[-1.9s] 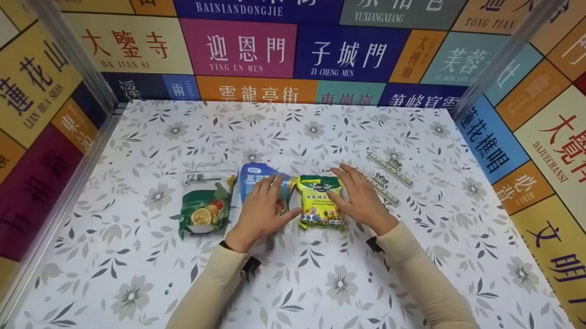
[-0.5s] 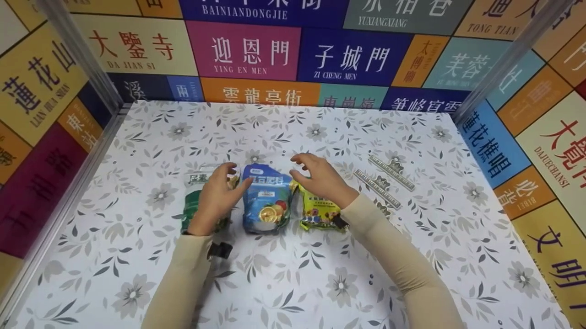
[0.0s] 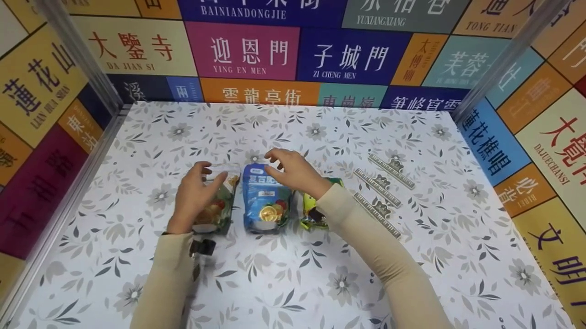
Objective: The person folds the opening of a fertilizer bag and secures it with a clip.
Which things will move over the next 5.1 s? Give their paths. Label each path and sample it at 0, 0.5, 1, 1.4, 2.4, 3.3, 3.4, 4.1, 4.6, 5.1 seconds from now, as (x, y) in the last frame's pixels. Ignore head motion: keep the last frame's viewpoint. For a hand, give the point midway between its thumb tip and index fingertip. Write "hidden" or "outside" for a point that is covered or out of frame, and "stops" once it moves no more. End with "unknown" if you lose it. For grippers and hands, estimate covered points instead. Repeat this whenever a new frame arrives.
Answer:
left hand: (225, 164) (207, 162) (195, 164) (189, 164) (191, 168) (194, 172) (193, 172) (185, 165) stops
right hand: (270, 160) (250, 161) (239, 160) (237, 159) (238, 166) (238, 166) (239, 165) (241, 159) stops

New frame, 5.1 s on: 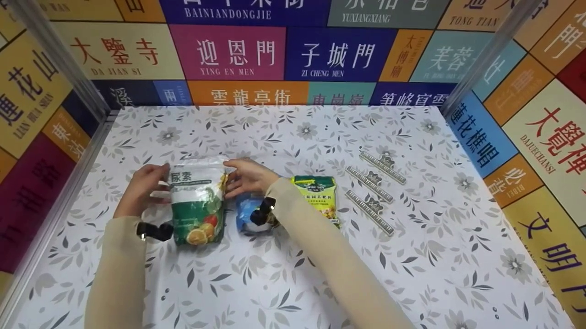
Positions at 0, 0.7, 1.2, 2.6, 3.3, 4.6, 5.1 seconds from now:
green and white fertilizer bag: (198, 203) (198, 204) (196, 205) (191, 203) (191, 196) (194, 187) (194, 188)
left hand: (175, 165) (175, 165) (171, 165) (162, 166) (160, 164) (162, 159) (162, 160)

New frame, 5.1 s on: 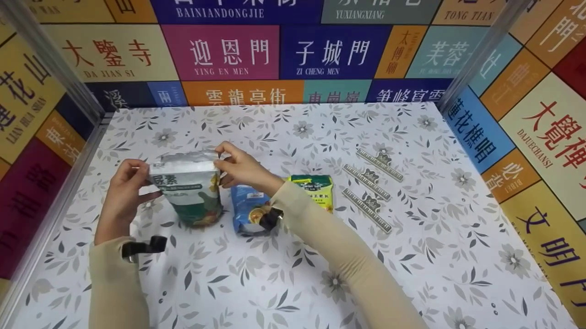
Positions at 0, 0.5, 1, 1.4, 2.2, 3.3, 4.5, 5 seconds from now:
right hand: (219, 155) (220, 150) (212, 154) (202, 170) (202, 181) (203, 173) stops

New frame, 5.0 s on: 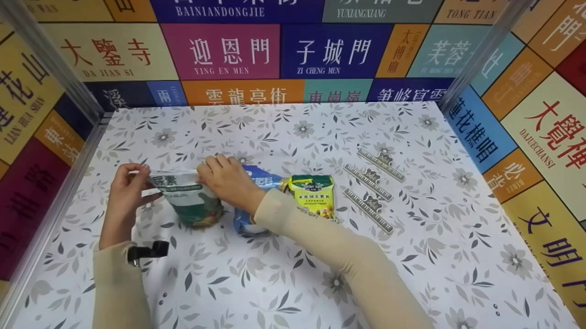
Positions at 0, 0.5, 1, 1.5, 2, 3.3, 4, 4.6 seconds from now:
left hand: (155, 164) (151, 163) (161, 159) (189, 166) (193, 170) (189, 171) (183, 174) (175, 175)

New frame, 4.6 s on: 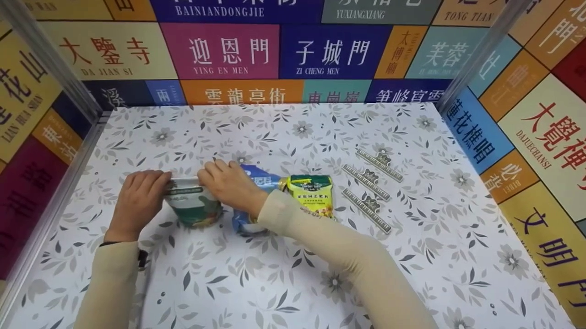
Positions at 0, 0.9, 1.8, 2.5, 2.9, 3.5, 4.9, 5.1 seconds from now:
left hand: (174, 174) (168, 177) (165, 178) (161, 178) stops
right hand: (207, 176) (213, 177) (213, 178) (214, 177) (215, 178) (214, 178) (235, 168) (245, 164)

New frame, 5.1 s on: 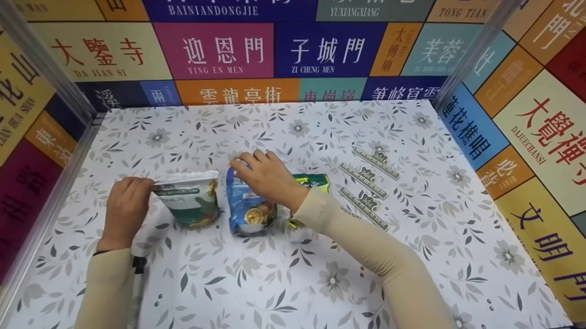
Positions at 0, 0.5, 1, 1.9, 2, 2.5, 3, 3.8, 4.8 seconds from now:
right hand: (241, 164) (268, 163) (296, 161) (340, 166) (344, 168) (360, 176) (367, 187) (366, 196) (365, 194)

